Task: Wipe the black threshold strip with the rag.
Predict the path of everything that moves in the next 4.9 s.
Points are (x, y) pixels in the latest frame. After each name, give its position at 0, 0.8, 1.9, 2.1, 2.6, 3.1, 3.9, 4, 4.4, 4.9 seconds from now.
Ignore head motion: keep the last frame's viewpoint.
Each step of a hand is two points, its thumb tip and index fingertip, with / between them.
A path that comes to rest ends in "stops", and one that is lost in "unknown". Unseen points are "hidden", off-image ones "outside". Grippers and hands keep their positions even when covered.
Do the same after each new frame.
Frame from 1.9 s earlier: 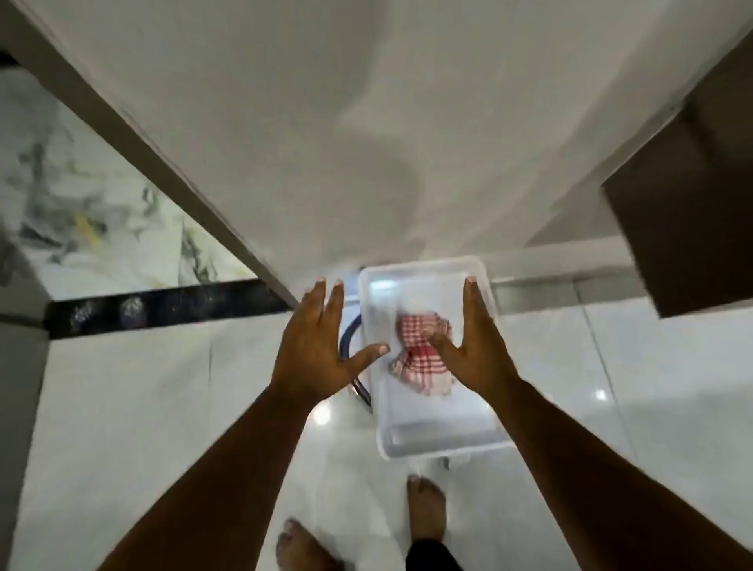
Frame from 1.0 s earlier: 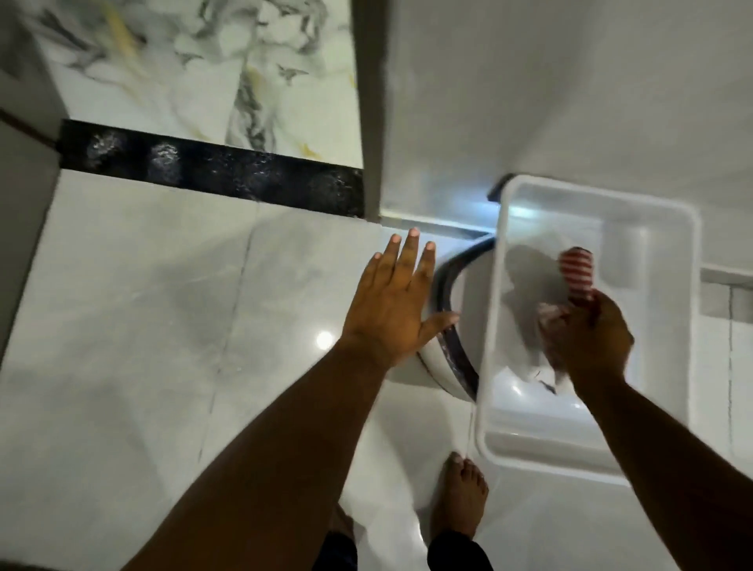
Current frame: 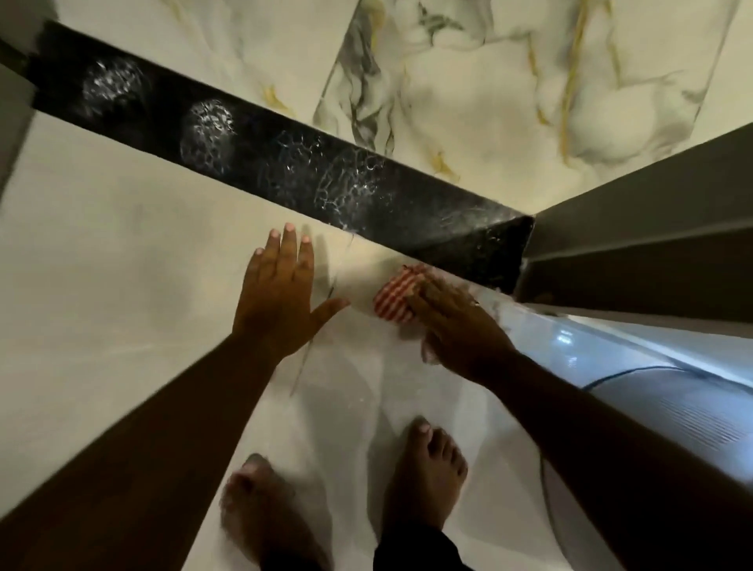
red and white checkered rag: (412, 299) (476, 238) (470, 242) (450, 216) (333, 293) (335, 258) (392, 148) (404, 195) (305, 155) (264, 169)
left hand: (347, 298)/(301, 239) (330, 296)/(287, 243) (329, 292)/(285, 239) (331, 293)/(288, 241) (216, 261)/(149, 214) stops
right hand: (432, 331)/(416, 288) (455, 260)/(474, 235) (453, 264)/(478, 239) (437, 234)/(450, 199) (329, 314)/(312, 281) (326, 285)/(322, 250) (380, 174)/(394, 137) (389, 221)/(408, 187) (299, 182)/(300, 145) (258, 197)/(255, 164)

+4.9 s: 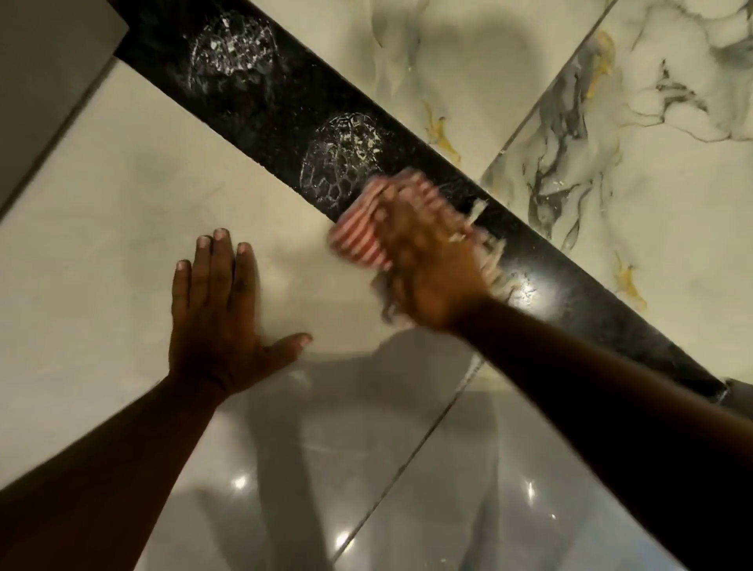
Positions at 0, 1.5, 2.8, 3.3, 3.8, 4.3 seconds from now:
red and white checkered rag: (400, 224) (305, 224) (399, 98) (327, 55) outside outside
left hand: (304, 330)/(239, 247) (228, 250)/(131, 177) (227, 244)/(135, 183) (227, 243)/(131, 183) (229, 247)/(135, 186) (230, 250)/(140, 189)
right hand: (389, 264)/(390, 214) (288, 259)/(283, 213) (373, 129)/(402, 86) (309, 93)/(327, 45) (256, 44)/outside (166, 38)/outside

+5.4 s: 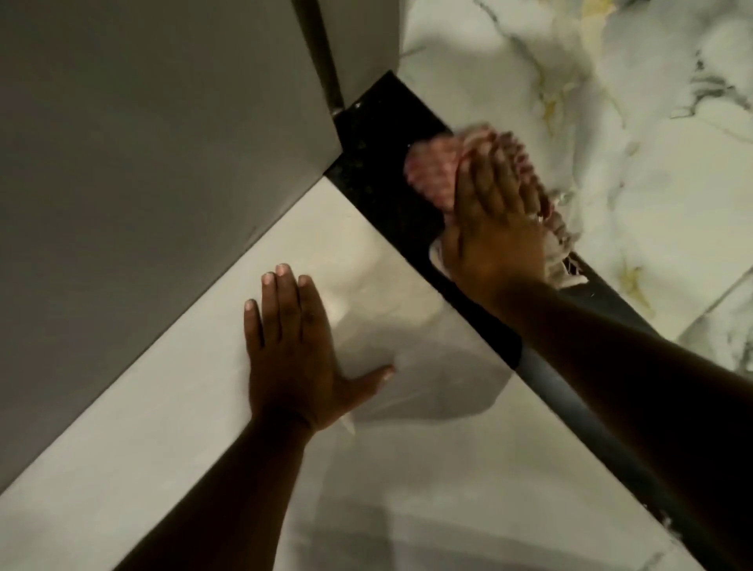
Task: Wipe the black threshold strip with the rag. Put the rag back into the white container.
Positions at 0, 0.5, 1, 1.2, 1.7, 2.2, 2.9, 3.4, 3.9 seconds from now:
red and white checkered rag: (482, 182) (574, 194) (657, 285) (547, 347) (646, 442) outside outside hidden hidden
left hand: (388, 362)/(299, 281) (389, 361)/(297, 277) (485, 476)/(401, 375) (487, 476)/(405, 374) (483, 477)/(405, 367) (580, 568)/(504, 459) outside/(573, 497) unknown
right hand: (449, 217)/(472, 158) (518, 227)/(564, 179) (592, 309)/(642, 261) (520, 405)/(517, 337) (626, 504)/(621, 432) outside/(717, 532) outside unknown

